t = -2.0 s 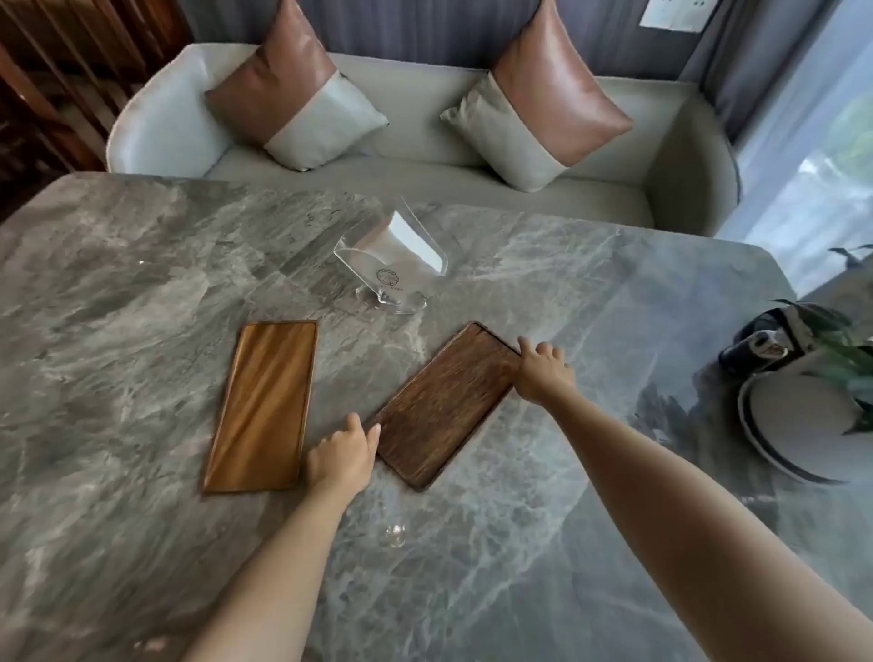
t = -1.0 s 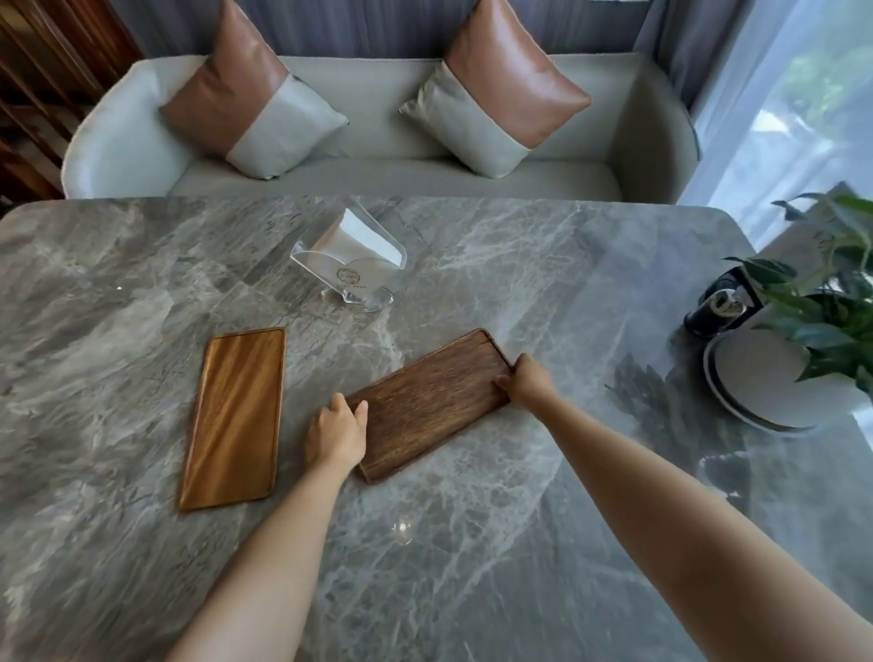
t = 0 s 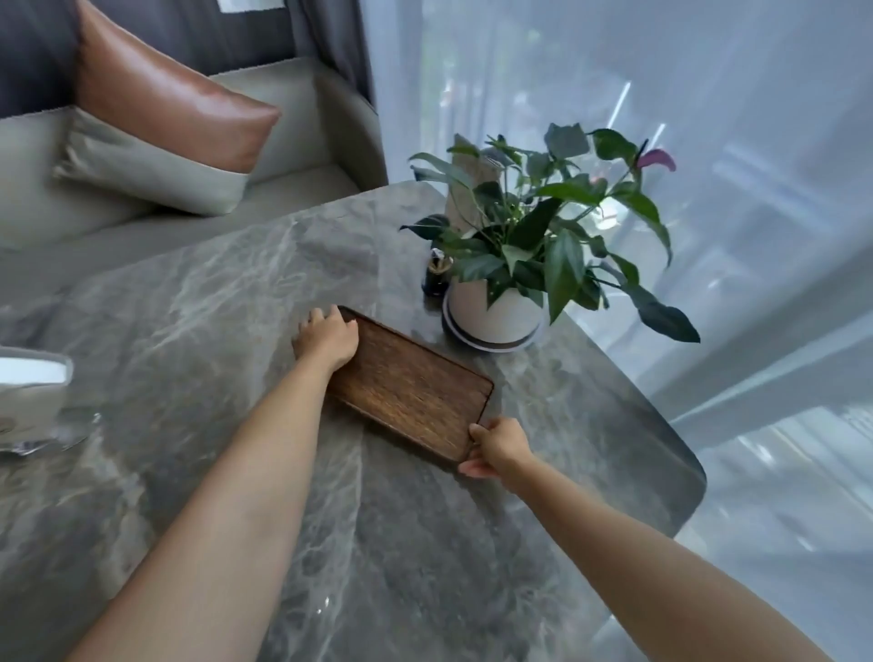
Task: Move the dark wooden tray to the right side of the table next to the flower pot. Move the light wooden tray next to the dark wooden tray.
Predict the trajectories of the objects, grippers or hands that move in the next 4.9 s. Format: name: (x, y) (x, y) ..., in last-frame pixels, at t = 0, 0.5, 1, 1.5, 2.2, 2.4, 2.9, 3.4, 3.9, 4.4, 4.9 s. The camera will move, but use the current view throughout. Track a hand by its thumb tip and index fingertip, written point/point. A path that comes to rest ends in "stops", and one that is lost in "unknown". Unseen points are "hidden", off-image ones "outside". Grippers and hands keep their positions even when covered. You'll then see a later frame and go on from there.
dark wooden tray: (401, 385) (421, 374) (425, 368) (429, 364) stops
light wooden tray: outside outside outside outside outside outside outside outside outside outside (195, 526)
left hand: (348, 318)/(328, 307) (397, 307)/(382, 297) (402, 304)/(393, 291) (396, 322)/(382, 287) (38, 447)/(2, 390) outside outside outside outside outside (76, 459)/(71, 468)
right hand: (472, 428)/(470, 437) (469, 432)/(471, 443) (467, 425)/(469, 436) (479, 399)/(485, 429) (143, 414)/(191, 323) outside outside outside outside outside (303, 534)/(298, 559)

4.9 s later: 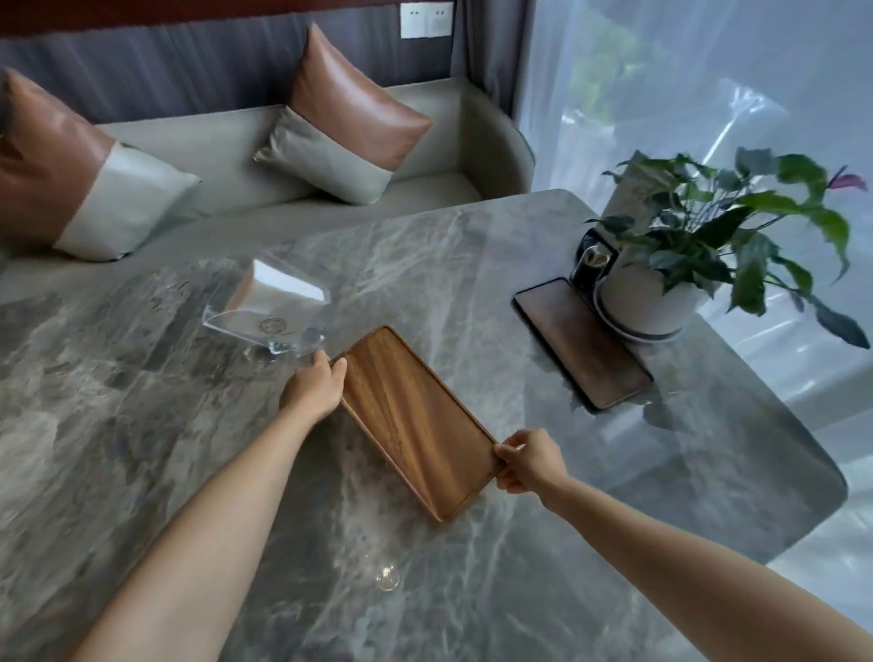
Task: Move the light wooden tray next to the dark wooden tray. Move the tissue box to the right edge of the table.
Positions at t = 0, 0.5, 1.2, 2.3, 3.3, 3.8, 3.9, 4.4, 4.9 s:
light wooden tray: (416, 422) (515, 383) (521, 367) stops
clear acrylic tissue holder: (270, 307) (270, 307) (270, 307) (270, 307) (278, 326) (352, 388) (373, 402) (544, 480) (706, 482)
left hand: (338, 357)/(322, 366) (453, 321)/(432, 325) (468, 313)/(448, 314) (254, 320)/(216, 271) (261, 337)/(239, 298) (331, 410)/(313, 361) (354, 423)/(337, 373) (526, 505)/(506, 441) (699, 499)/(679, 436)
right hand: (497, 445)/(499, 459) (590, 419)/(587, 422) (594, 408)/(593, 404) (334, 289)/(355, 218) (295, 328)/(298, 272) (371, 401)/(381, 338) (397, 416)/(406, 349) (574, 505)/(593, 432) (747, 514)/(781, 450)

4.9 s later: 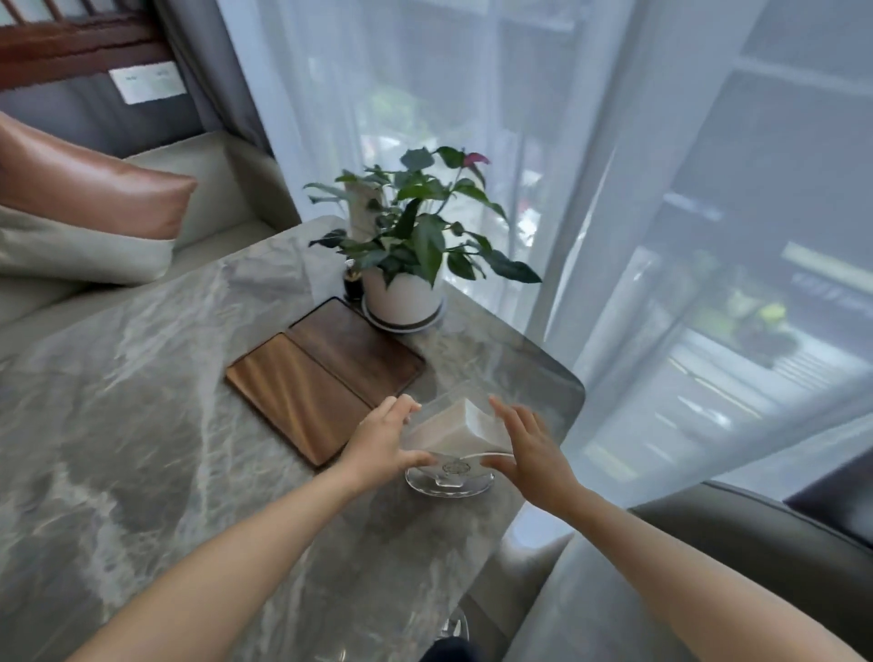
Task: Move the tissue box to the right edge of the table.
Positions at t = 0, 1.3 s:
clear acrylic tissue holder: (456, 438) (549, 340)
left hand: (440, 458)/(419, 408) (529, 334)/(532, 296)
right hand: (478, 453)/(489, 388) (564, 356)/(592, 312)

